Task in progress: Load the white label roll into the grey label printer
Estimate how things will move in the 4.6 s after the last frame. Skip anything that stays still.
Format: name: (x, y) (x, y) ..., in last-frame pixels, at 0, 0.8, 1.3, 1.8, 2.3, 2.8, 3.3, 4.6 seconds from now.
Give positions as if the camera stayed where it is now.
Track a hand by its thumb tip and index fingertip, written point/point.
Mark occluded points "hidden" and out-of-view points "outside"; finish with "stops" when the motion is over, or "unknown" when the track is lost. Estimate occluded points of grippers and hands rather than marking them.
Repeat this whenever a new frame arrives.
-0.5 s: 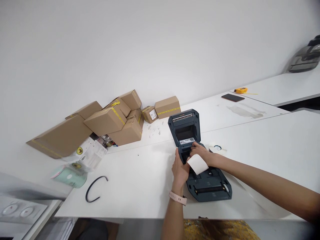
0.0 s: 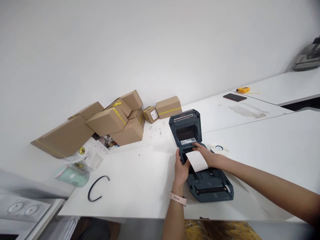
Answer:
left hand: (190, 156)/(179, 148) (190, 157)/(179, 148) (200, 175)/(186, 159) (210, 182)/(214, 173) (229, 213)/(215, 180) (208, 204)/(220, 200) (212, 205)/(222, 206) (195, 179)/(184, 168)

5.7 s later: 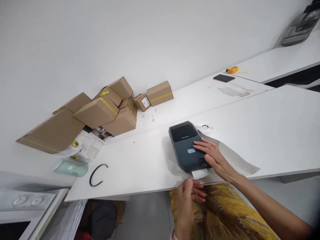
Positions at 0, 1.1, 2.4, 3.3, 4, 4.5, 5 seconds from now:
small white label roll: hidden hidden (187, 143) (187, 143) (188, 144) (187, 143) (211, 118)
left hand: (189, 175)/(200, 183) (173, 168)/(177, 170) (179, 138)/(170, 133) (179, 138)/(165, 129) (179, 138)/(165, 130) (175, 139)/(163, 130) (174, 139)/(164, 131)
right hand: (204, 155)/(194, 148) (193, 159)/(190, 152) (177, 88)/(176, 93) (176, 117)/(174, 116) (181, 135)/(181, 137) (181, 146)/(181, 143) (212, 122)/(203, 117)

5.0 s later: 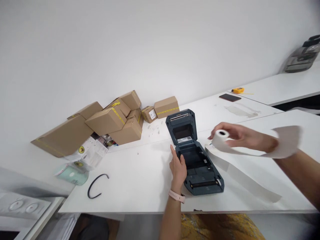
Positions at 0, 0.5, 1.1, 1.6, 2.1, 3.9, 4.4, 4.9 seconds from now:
small white label roll: (221, 139) (231, 152) hidden hidden (230, 150) stops
large white label roll: (211, 148) (211, 148) (214, 148) (223, 140) (192, 156) stops
left hand: (181, 154)/(171, 145) (181, 155)/(173, 146) (181, 155)/(172, 146) (180, 155)/(172, 146) (181, 155)/(183, 150) unknown
right hand: (222, 143)/(213, 136) (228, 153)/(230, 148) (217, 154)/(208, 141) (220, 140)/(214, 130) (194, 166)/(186, 154) (195, 119)/(188, 116) (214, 162)/(205, 152) (220, 184)/(211, 177)

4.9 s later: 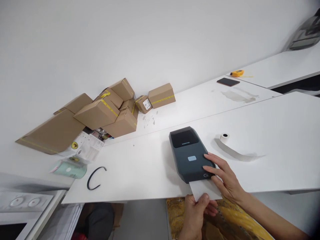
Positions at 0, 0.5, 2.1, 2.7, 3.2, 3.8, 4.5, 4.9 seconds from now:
left hand: (207, 191)/(214, 199) (179, 174)/(171, 165) (204, 196)/(211, 209) (181, 185)/(171, 173) (184, 178)/(174, 166) (165, 149)/(161, 141) (174, 146)/(170, 139) (173, 146)/(168, 138)
right hand: (212, 173)/(203, 167) (207, 159)/(208, 147) (212, 167)/(208, 153) (197, 169)/(191, 161) (212, 167)/(207, 151) (193, 123)/(185, 116) (180, 98)/(179, 93) (187, 151)/(178, 141)

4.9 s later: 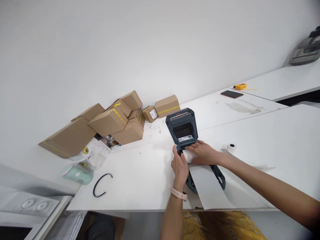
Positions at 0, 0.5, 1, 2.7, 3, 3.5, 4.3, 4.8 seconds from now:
small white label roll: (231, 148) (231, 148) hidden (202, 162) (198, 159) (196, 157) stops
large white label roll: (193, 155) (192, 156) (225, 144) hidden hidden (214, 148) stops
left hand: (181, 154)/(175, 146) (180, 154)/(174, 147) (180, 154)/(175, 147) (181, 154)/(176, 148) (181, 155)/(176, 148) (182, 155)/(176, 148) (188, 170)/(189, 157) (204, 191)/(212, 190)
right hand: (194, 160)/(185, 150) (196, 163)/(184, 152) (232, 151)/(212, 138) (205, 167)/(206, 161) (193, 161)/(193, 158) (187, 158)/(184, 153) (208, 163)/(195, 165) (218, 181)/(205, 173)

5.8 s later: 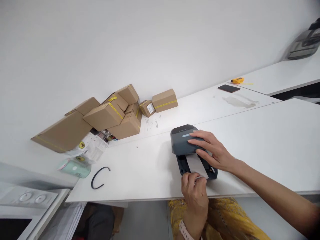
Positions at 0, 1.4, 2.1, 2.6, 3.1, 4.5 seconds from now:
left hand: (200, 178)/(207, 180) (202, 191)/(210, 192) (186, 165)/(178, 158) (196, 185)/(210, 204) (207, 181)/(210, 198) (183, 174)/(177, 165)
right hand: (198, 149)/(188, 142) (203, 165)/(204, 154) (205, 165)/(208, 152) (225, 168)/(210, 156) unknown

